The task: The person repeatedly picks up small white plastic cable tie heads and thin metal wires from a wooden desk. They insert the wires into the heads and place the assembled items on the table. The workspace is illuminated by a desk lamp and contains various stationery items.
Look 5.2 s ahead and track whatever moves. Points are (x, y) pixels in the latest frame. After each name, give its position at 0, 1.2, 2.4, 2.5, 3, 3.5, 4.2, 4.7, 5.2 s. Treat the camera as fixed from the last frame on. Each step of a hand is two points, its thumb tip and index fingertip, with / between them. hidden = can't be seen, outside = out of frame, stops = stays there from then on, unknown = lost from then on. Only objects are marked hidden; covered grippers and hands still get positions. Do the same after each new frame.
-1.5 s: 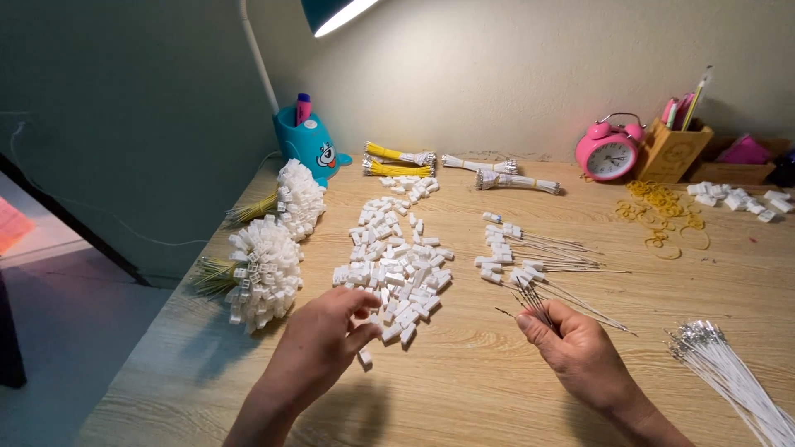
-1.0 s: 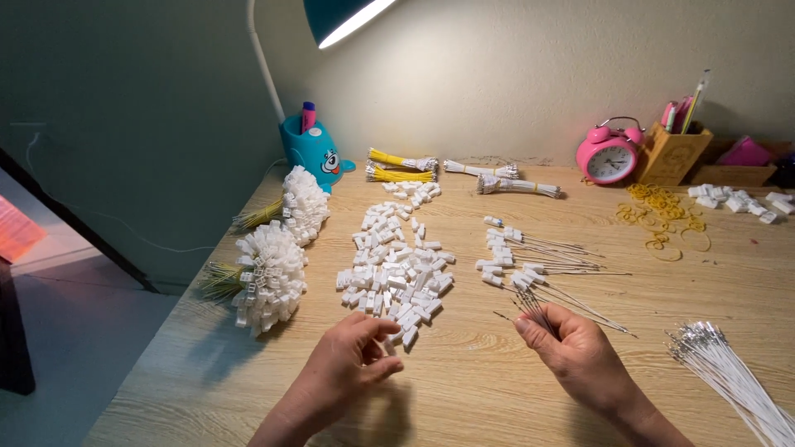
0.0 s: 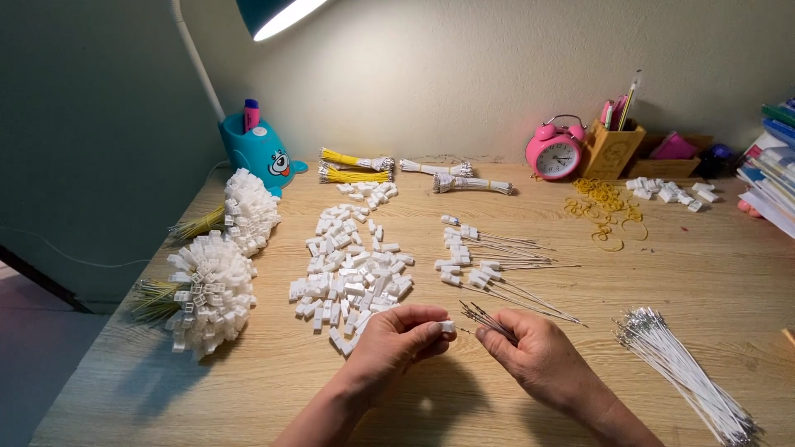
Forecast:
bunch of thin metal-tipped wires: (492, 324) (491, 328) (482, 330) (482, 330) (483, 327) (480, 330) (570, 280) (524, 302) (510, 313)
small white plastic head: (447, 327) (452, 335) (452, 335) (453, 336) (452, 336) (455, 338) (455, 312) (455, 293) (455, 293)
left hand: (440, 323)/(444, 317) (442, 333)/(448, 325) (443, 331)/(448, 325) (445, 332)/(449, 327) (443, 334)/(447, 325) (448, 335)/(452, 329) (450, 326)/(456, 302) (410, 307)/(410, 303) (371, 341)/(364, 347)
right hand: (478, 330)/(511, 353) (479, 335)/(513, 355) (470, 339)/(500, 356) (473, 340)/(502, 356) (470, 338)/(498, 355) (468, 336)/(501, 356) (553, 283)/(541, 282) (514, 300)/(507, 308) (505, 310)/(494, 305)

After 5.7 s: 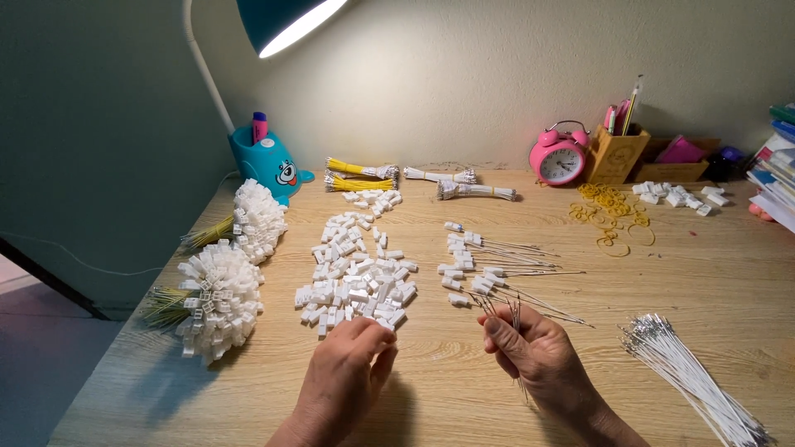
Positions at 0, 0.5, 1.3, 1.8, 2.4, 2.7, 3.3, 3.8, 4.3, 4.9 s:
bunch of thin metal-tipped wires: (512, 330) (500, 329) (496, 328) (504, 328) (508, 326) (507, 327) (504, 333) (499, 337) (499, 330) (532, 300)
small white plastic head: hidden hidden hidden (444, 325) (451, 328) (452, 332) (459, 340) (462, 342) (467, 336) (473, 310)
small white plastic head: hidden (354, 353) (354, 353) (354, 353) (354, 353) (354, 353) (354, 353) (354, 353) (354, 353) (383, 338)
left hand: (391, 346)/(388, 346) (469, 324)/(467, 334) (459, 330)/(460, 335) (443, 324)/(445, 310) (451, 331)/(454, 324) (444, 327)/(460, 322) (449, 331)/(465, 331) (453, 333)/(460, 335) (459, 331)/(465, 331) (371, 363)/(347, 346)
right hand: (491, 324)/(482, 322) (477, 335)/(486, 350) (477, 337)/(475, 343) (477, 341)/(482, 346) (483, 335)/(487, 341) (489, 332)/(499, 348) (486, 341)/(502, 360) (478, 343)/(489, 360) (481, 334)/(490, 352) (519, 305)/(512, 286)

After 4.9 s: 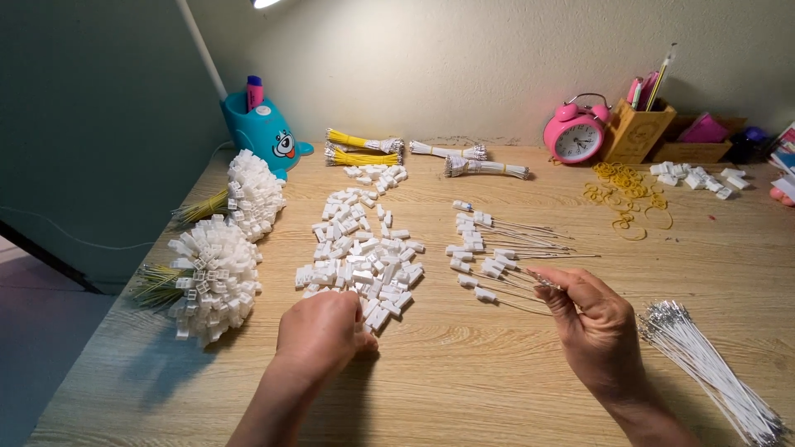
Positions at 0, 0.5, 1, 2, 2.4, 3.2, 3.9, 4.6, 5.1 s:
bunch of thin metal-tipped wires: (553, 286) (516, 312) (496, 332) (511, 325) (511, 322) (510, 324) (512, 326) (503, 329) (526, 291)
small white plastic head: (393, 323) (422, 309) (433, 312) (454, 318) (453, 312) (457, 315) (460, 317) (469, 325) (477, 297)
left hand: (377, 346)/(352, 329) (428, 318)/(418, 319) (466, 324)/(470, 322) (449, 314)/(445, 305) (448, 312)/(440, 311) (450, 316)/(444, 309) (454, 318)/(450, 309) (463, 325)/(465, 310) (388, 309)/(388, 296)
right hand: (539, 290)/(531, 271) (501, 318)/(492, 335) (479, 339)/(498, 365) (485, 330)/(499, 349) (489, 329)/(502, 347) (487, 330)/(505, 354) (489, 329)/(522, 351) (483, 330)/(498, 350) (517, 298)/(513, 285)

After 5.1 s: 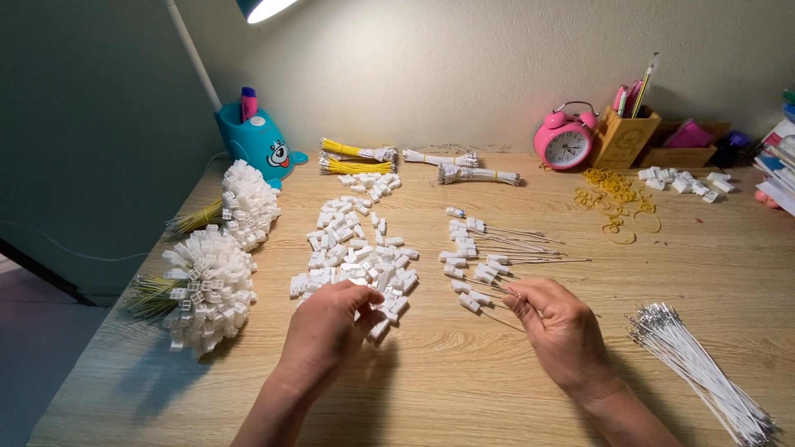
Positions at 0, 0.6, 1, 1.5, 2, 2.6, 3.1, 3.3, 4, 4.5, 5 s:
bunch of thin metal-tipped wires: (517, 296) (500, 315) (479, 329) (479, 338) (498, 330) (494, 327) (505, 326) (508, 325) (505, 323) (500, 327) (488, 331)
small white plastic head: hidden hidden hidden (443, 363) (451, 352) (450, 325) (450, 329) (449, 327) (448, 326) (451, 330) (452, 331)
left hand: (381, 316)/(381, 303) (371, 335)/(376, 330) (372, 333)/(371, 333) (458, 344)/(461, 339) (452, 333)/(458, 333) (448, 328)/(448, 314) (442, 329)/(435, 311) (442, 329)/(434, 310) (445, 332)/(437, 311) (447, 333)/(442, 316) (449, 332)/(445, 319)
right hand: (508, 303)/(504, 290) (488, 323)/(482, 331) (474, 340)/(484, 355) (470, 347)/(478, 361) (474, 338)/(480, 351) (477, 335)/(500, 356) (483, 335)/(503, 353) (484, 333)/(511, 351) (489, 335)/(504, 349) (483, 338)/(496, 351) (474, 338)/(483, 347)

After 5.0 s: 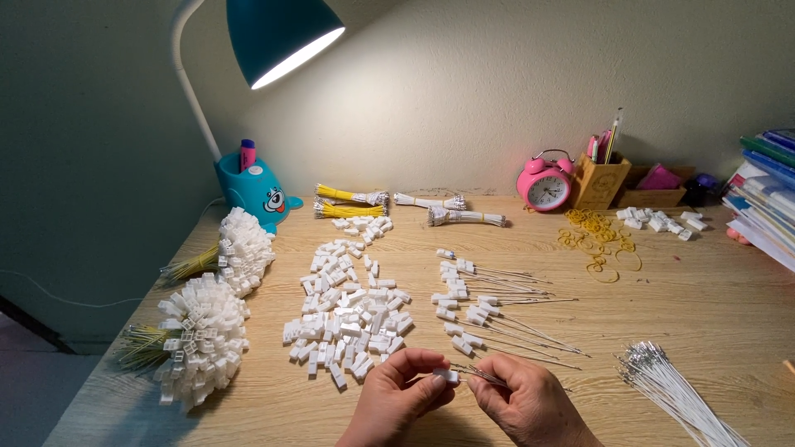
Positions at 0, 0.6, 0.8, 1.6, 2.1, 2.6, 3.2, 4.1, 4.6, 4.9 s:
bunch of thin metal-tipped wires: (482, 375) (482, 383) (481, 380) (489, 351) (468, 374) (485, 373) (486, 386) (493, 374) stops
small white plastic head: hidden hidden hidden hidden hidden hidden (427, 384) (444, 374) stops
left hand: (443, 377)/(440, 363) (446, 380)/(442, 368) (448, 379)/(445, 364) (382, 367)/(377, 380) (437, 369)/(449, 358) (443, 372)/(448, 373) (426, 364)/(427, 353) (436, 371)/(442, 364) (438, 376)/(439, 362) (442, 378)/(439, 362)
right hand: (469, 383)/(478, 392) (471, 387)/(471, 388) (469, 384)/(467, 387) (486, 368)/(471, 363) (468, 384)/(475, 400) (467, 381)/(469, 391) (463, 392)/(466, 400) (471, 386)/(478, 396) (479, 379)/(492, 398) (478, 381)/(499, 399)

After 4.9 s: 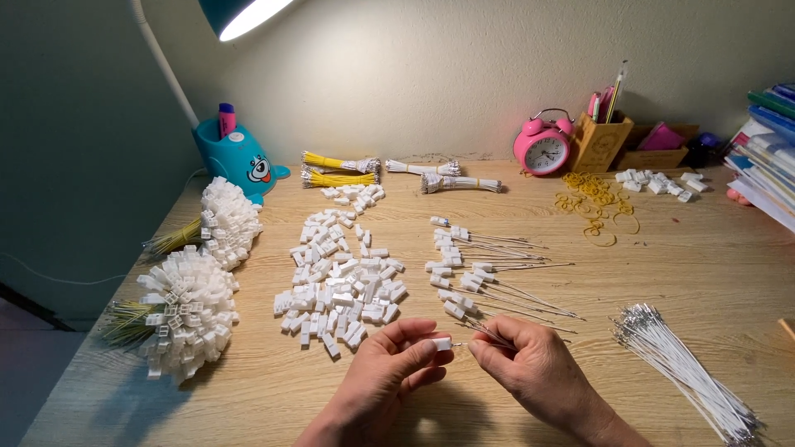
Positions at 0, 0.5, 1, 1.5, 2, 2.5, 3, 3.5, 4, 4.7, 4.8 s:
bunch of thin metal-tipped wires: (492, 335) (484, 339) (481, 338) (492, 310) (476, 327) (471, 346) (492, 331) (486, 338) stops
small white plastic head: (441, 344) (441, 346) (448, 340) (455, 320) stops
left hand: (436, 343)/(433, 327) (436, 343)/(433, 329) (439, 341)/(438, 328) (394, 316)/(385, 316) (419, 333)/(427, 315) (445, 342)/(448, 341) (426, 331)/(439, 320) (421, 328)/(423, 316) (421, 328)/(420, 314) (432, 339)/(428, 317) (432, 340)/(428, 318)
right hand: (472, 345)/(493, 362) (465, 350)/(485, 368) (465, 342)/(468, 352) (487, 320)/(477, 305) (465, 341)/(471, 356) (457, 357)/(466, 374) (467, 339)/(469, 348) (460, 348)/(479, 366) stops

